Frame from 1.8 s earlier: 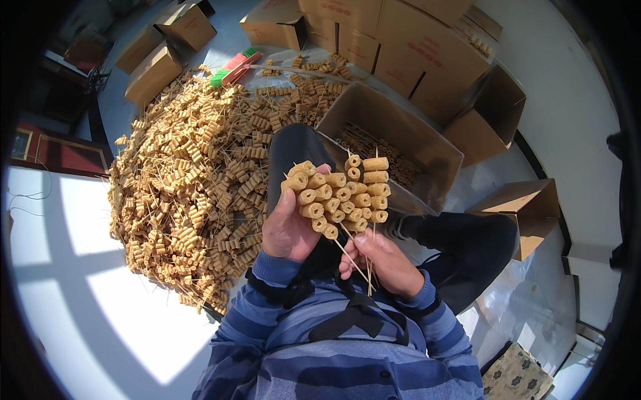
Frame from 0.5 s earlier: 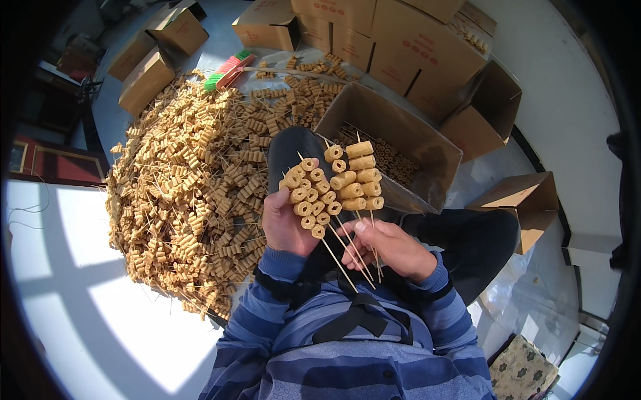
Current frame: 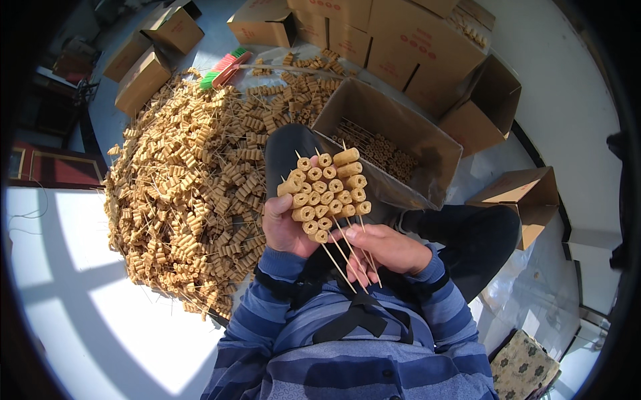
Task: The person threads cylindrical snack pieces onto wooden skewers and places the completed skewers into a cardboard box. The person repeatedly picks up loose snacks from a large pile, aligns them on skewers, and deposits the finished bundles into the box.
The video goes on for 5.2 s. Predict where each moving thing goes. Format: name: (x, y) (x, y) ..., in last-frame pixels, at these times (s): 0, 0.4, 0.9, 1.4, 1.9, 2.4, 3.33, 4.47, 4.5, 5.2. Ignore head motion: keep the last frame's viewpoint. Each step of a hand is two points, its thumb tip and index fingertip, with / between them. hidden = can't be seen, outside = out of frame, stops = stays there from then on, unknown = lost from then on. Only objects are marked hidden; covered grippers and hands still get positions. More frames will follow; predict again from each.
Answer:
bundle of snack skewers: (324, 194) (323, 191) (323, 193) (318, 194) (310, 178) (317, 174) (406, 116) (367, 142) (366, 142) (340, 139)
open cardboard packing box: (389, 144) (389, 144) (389, 144) (389, 144) (389, 144) (389, 144) (391, 139) (362, 186) stops
left hand: (288, 196)/(324, 158) (284, 195)/(321, 159) (285, 198)/(329, 163) (290, 195)/(319, 153) (291, 191)/(296, 146) (275, 177)/(296, 144) (368, 109)/(362, 105) (335, 156)/(336, 148) (333, 158)/(335, 150) (331, 166)/(328, 164)
right hand: (351, 229)/(330, 241) (359, 219)/(347, 226) (358, 221)/(344, 237) (347, 225)/(346, 212) (298, 217)/(342, 156) (311, 210)/(339, 159) (401, 131)/(425, 107) (367, 159)/(379, 129) (365, 158)/(376, 128) (341, 152)/(348, 126)

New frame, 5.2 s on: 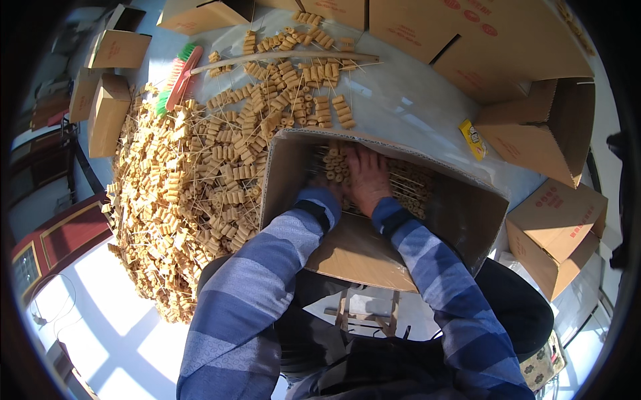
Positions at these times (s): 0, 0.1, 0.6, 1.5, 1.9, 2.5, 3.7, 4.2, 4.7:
left hand: (334, 196)/(331, 187) (335, 197)/(332, 188) (335, 197)/(333, 188) (336, 196)/(333, 182) (332, 201)/(328, 188) (329, 192)/(327, 174) (296, 167)/(280, 169) (304, 175)/(289, 168) (306, 171)/(293, 166)
right hand: (344, 182)/(350, 146) (345, 181)/(348, 145) (344, 182)/(345, 144) (343, 180)/(345, 145) (341, 175)/(342, 147) (352, 173)/(344, 153) (367, 184)/(366, 178) (372, 185)/(376, 177) (370, 183)/(369, 174)

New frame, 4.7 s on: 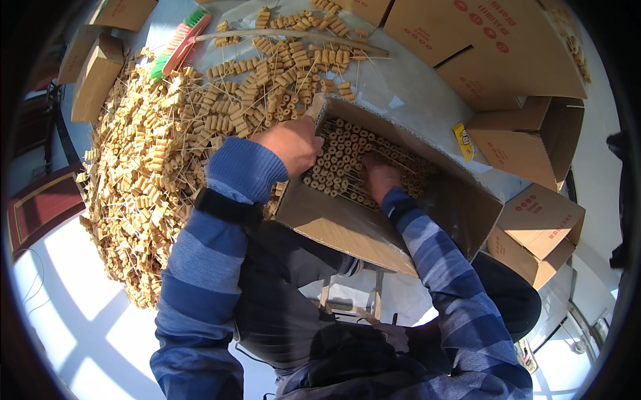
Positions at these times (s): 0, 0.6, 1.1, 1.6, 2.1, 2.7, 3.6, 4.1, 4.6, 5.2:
open cardboard packing box: (387, 184) (386, 182) (387, 181) (389, 180) (387, 183) (387, 188) (401, 177) (408, 166) stops
left hand: (321, 142)/(304, 137) (318, 143)/(300, 139) (316, 152)/(303, 142) (312, 151)/(300, 141) (304, 153)/(298, 144) (299, 146)/(303, 136) (140, 186)/(154, 165) (210, 268)/(213, 265) (213, 235)/(210, 237) (222, 239)/(206, 240)
right hand: (364, 170)/(364, 161) (358, 162)/(358, 161) (362, 146)/(362, 144) (347, 170)/(363, 171) (339, 185)/(355, 199) (347, 179)/(359, 177) (419, 201)/(419, 189) (395, 275)/(393, 253) (390, 288)/(388, 272) (377, 280)/(377, 264)

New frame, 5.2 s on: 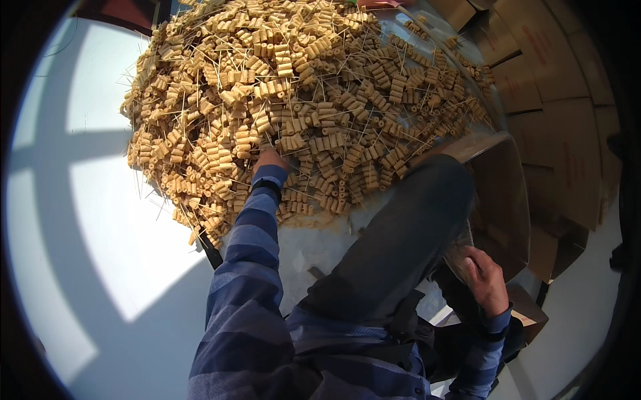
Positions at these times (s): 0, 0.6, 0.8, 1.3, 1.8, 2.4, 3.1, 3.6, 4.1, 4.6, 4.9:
bundle of snack skewers: hidden (295, 125) (299, 127) (291, 119) (267, 107) (437, 170) (500, 236) (467, 244) (461, 245) (469, 259) (468, 259)
left hand: (289, 161)/(268, 151) (282, 152)/(270, 148) (285, 150)/(277, 148) (271, 149)/(265, 152) (245, 142)/(252, 148) (392, 280)/(401, 276) (395, 313)/(384, 283) (435, 299)/(447, 249) (416, 292)/(427, 262) (423, 305)/(447, 245) (429, 317)/(455, 245)
right hand: (469, 261)/(469, 251) (462, 262)/(464, 252) (459, 264)/(461, 253) (461, 265)/(463, 253) (461, 279)/(464, 265) (398, 280)/(381, 264) (437, 296)/(421, 282) (432, 297)/(417, 294) (441, 282)/(427, 280) (452, 300)/(431, 310) (447, 297)/(432, 293)

